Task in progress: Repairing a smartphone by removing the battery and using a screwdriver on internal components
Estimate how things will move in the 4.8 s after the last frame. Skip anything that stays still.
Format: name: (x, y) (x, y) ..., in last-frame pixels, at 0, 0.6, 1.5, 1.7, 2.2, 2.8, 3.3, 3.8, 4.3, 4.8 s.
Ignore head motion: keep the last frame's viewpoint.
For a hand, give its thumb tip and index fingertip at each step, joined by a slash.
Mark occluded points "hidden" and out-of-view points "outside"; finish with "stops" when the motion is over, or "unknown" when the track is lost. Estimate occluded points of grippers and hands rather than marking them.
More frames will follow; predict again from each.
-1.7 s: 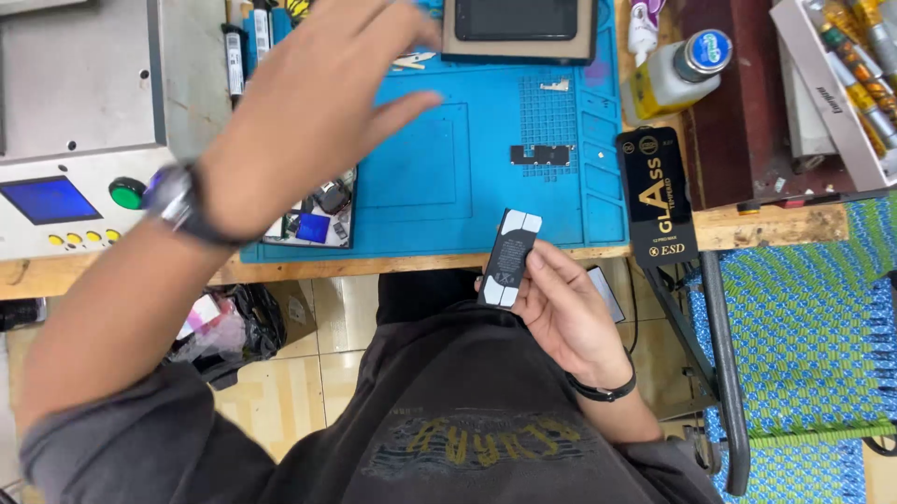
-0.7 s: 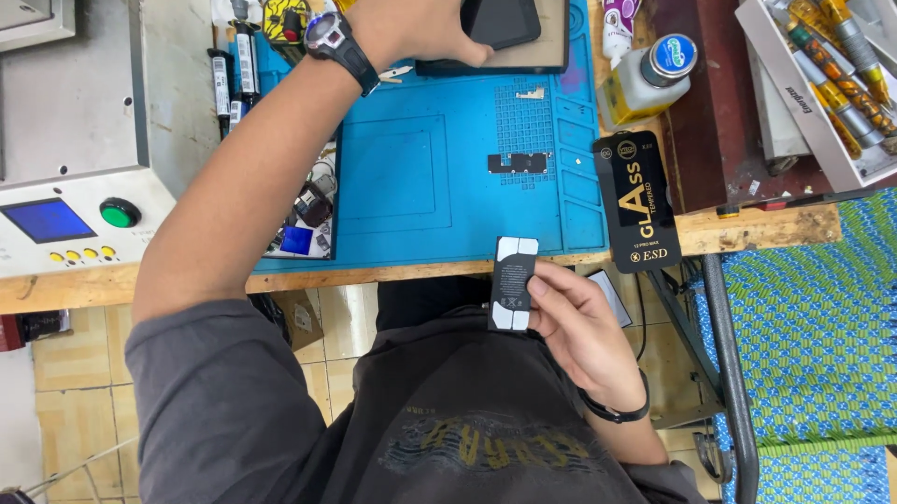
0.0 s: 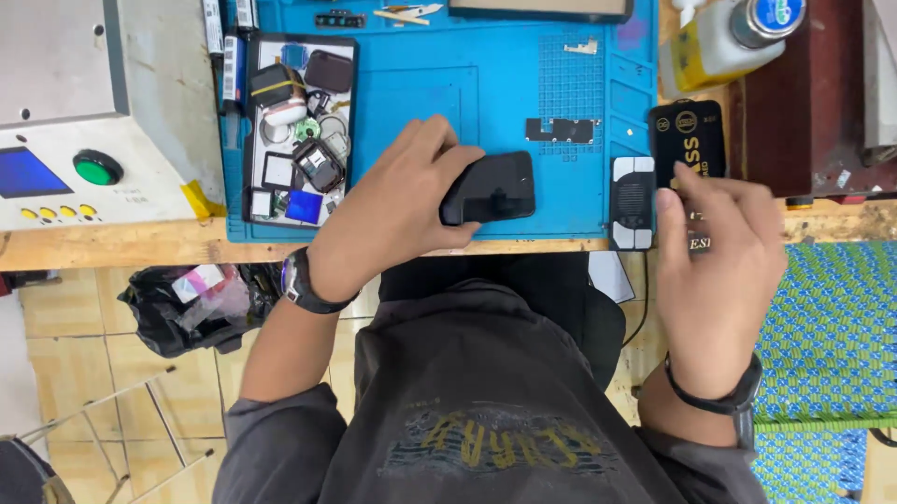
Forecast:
black smartphone: (479, 189) (466, 184) (461, 180) (463, 175) (470, 177) (439, 175) (434, 149) (448, 147) stops
black phone battery with white adhesive strips: (634, 203) (634, 203) (634, 203) (634, 203) (634, 203) (634, 202) (490, 226) (482, 219) (484, 215) (479, 206)
left hand: (478, 225)/(477, 153) (428, 227)/(449, 149) (416, 188)/(437, 156) (414, 172)/(438, 153) (413, 156)/(432, 147) (411, 159)/(420, 134) (407, 156)/(426, 147) (447, 231)/(438, 150) (442, 210)/(436, 148) (440, 202)/(430, 154)
right hand: (655, 196)/(671, 166) (517, 226)/(500, 167) (551, 183)/(543, 124) (656, 190)/(672, 160) (603, 230)/(665, 186) (627, 227)/(644, 196) (510, 225)/(504, 215) (494, 222)/(489, 208) (492, 217)/(488, 207) (486, 209)/(482, 196)

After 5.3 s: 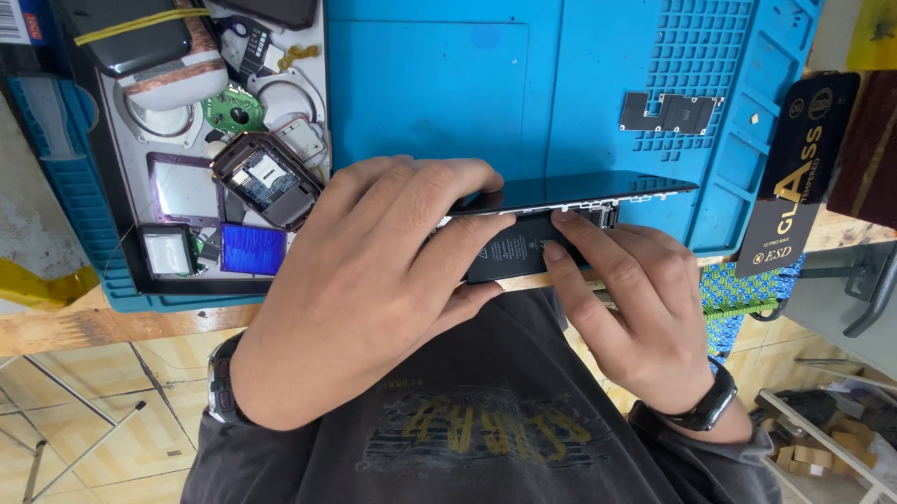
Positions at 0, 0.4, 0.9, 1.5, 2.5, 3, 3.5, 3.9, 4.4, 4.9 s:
black smartphone: (535, 207) (540, 203) (541, 201) (542, 198) (553, 257) (548, 263) stops
black phone battery with white adhesive strips: (530, 245) (526, 240) (520, 242) (518, 243) outside outside outside outside outside outside
left hand: (495, 272)/(493, 218) (490, 266)/(484, 217) (491, 242)/(462, 234) (483, 242)/(459, 231) (505, 326)/(553, 288) (638, 501)/(653, 487) (620, 492)/(650, 483) (627, 489)/(651, 487) (622, 481)/(644, 470) (616, 474)/(648, 468)
right hand: (563, 271)/(553, 250) (557, 268)/(547, 248) (552, 251)/(546, 255) (554, 262)/(539, 255) (678, 422)/(737, 388) (656, 484)/(729, 470) (632, 465)/outside outside outside outside

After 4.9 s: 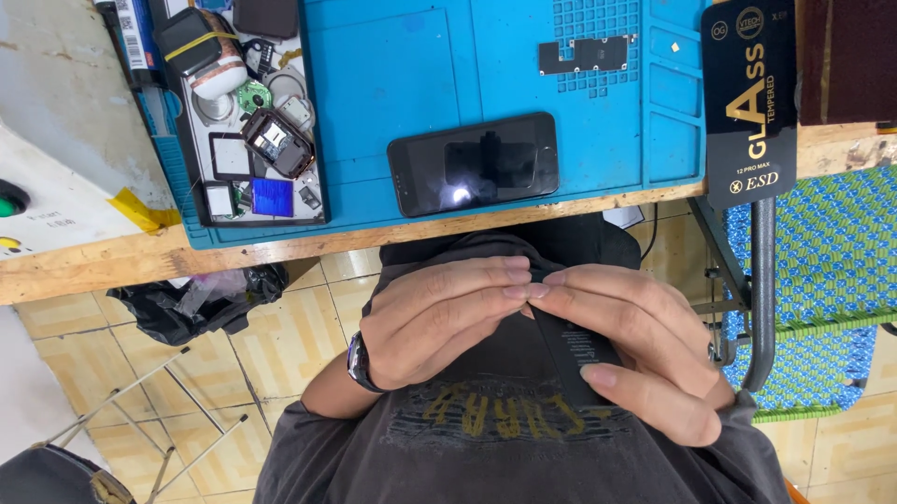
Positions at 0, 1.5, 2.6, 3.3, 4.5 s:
black phone battery with white adhesive strips: (576, 346) (580, 352) (584, 344) (575, 340) (594, 311)
left hand: (510, 316)/(518, 290) (518, 315)/(524, 294) (517, 316)/(520, 291) (518, 303)/(523, 285) (514, 291)/(522, 274)
right hand: (595, 379)/(604, 369) (586, 350)/(554, 300) (584, 340)/(588, 328) (577, 310)/(549, 284) (557, 324)/(582, 298)

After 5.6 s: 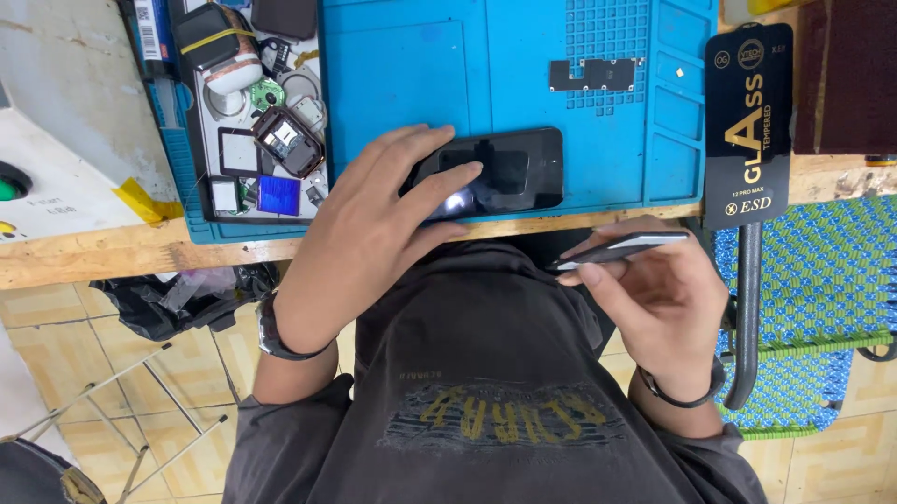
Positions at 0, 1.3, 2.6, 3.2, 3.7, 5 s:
black smartphone: (484, 174) (498, 175) (482, 146) (472, 104) (482, 113) (491, 122)
black phone battery with white adhesive strips: (617, 251) (567, 256) (508, 213) (491, 185) (479, 167) (482, 174)
left hand: (468, 228)/(476, 165) (477, 214)/(480, 179) (431, 144)/(444, 139) (471, 197)/(447, 137) (457, 185)/(438, 142) (455, 168)/(436, 139)
right hand: (588, 273)/(625, 233) (562, 279)/(581, 275) (534, 217)/(529, 204) (511, 209)/(501, 182) (487, 194)/(501, 151) (512, 222)/(512, 171)

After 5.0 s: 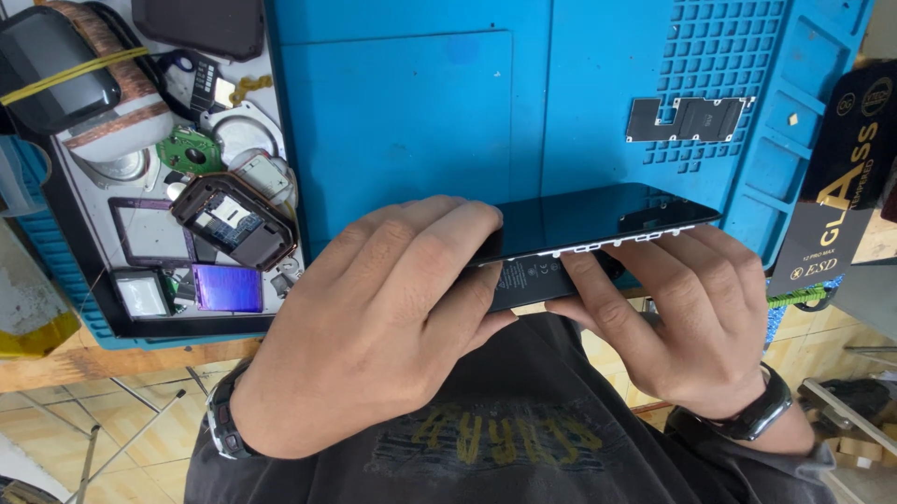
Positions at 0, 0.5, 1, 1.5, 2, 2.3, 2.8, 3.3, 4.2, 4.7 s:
left hand: (524, 307)/(491, 255) (520, 307)/(478, 270) (521, 306)/(474, 273) (509, 293)/(503, 232) (506, 315)/(504, 256) (514, 313)/(494, 259) (515, 316)/(503, 246) (521, 317)/(475, 292) (513, 298)/(443, 301) (512, 300)/(437, 305)
right hand: (557, 306)/(571, 260) (559, 306)/(572, 262) (559, 305)/(569, 262) (554, 315)/(574, 260) (560, 311)/(587, 273) (562, 305)/(581, 253) (557, 305)/(577, 241) (558, 303)/(590, 267) (576, 302)/(592, 258) (578, 298)/(593, 252)

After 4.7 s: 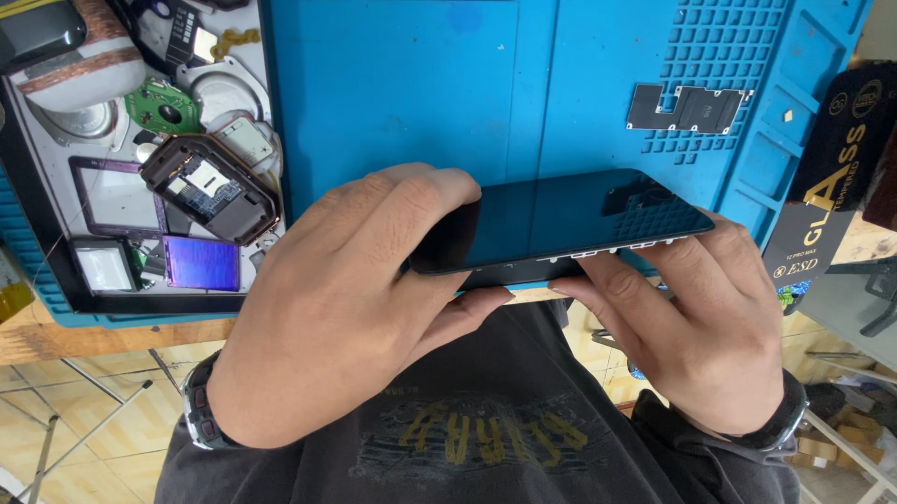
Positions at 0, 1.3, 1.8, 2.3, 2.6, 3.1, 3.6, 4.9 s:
left hand: (506, 291)/(429, 294) (490, 296)/(439, 287) (500, 298)/(415, 307) (501, 301)/(417, 312) (499, 301)/(419, 310) (499, 299)/(418, 302) (499, 295)/(420, 299) (496, 301)/(440, 278)

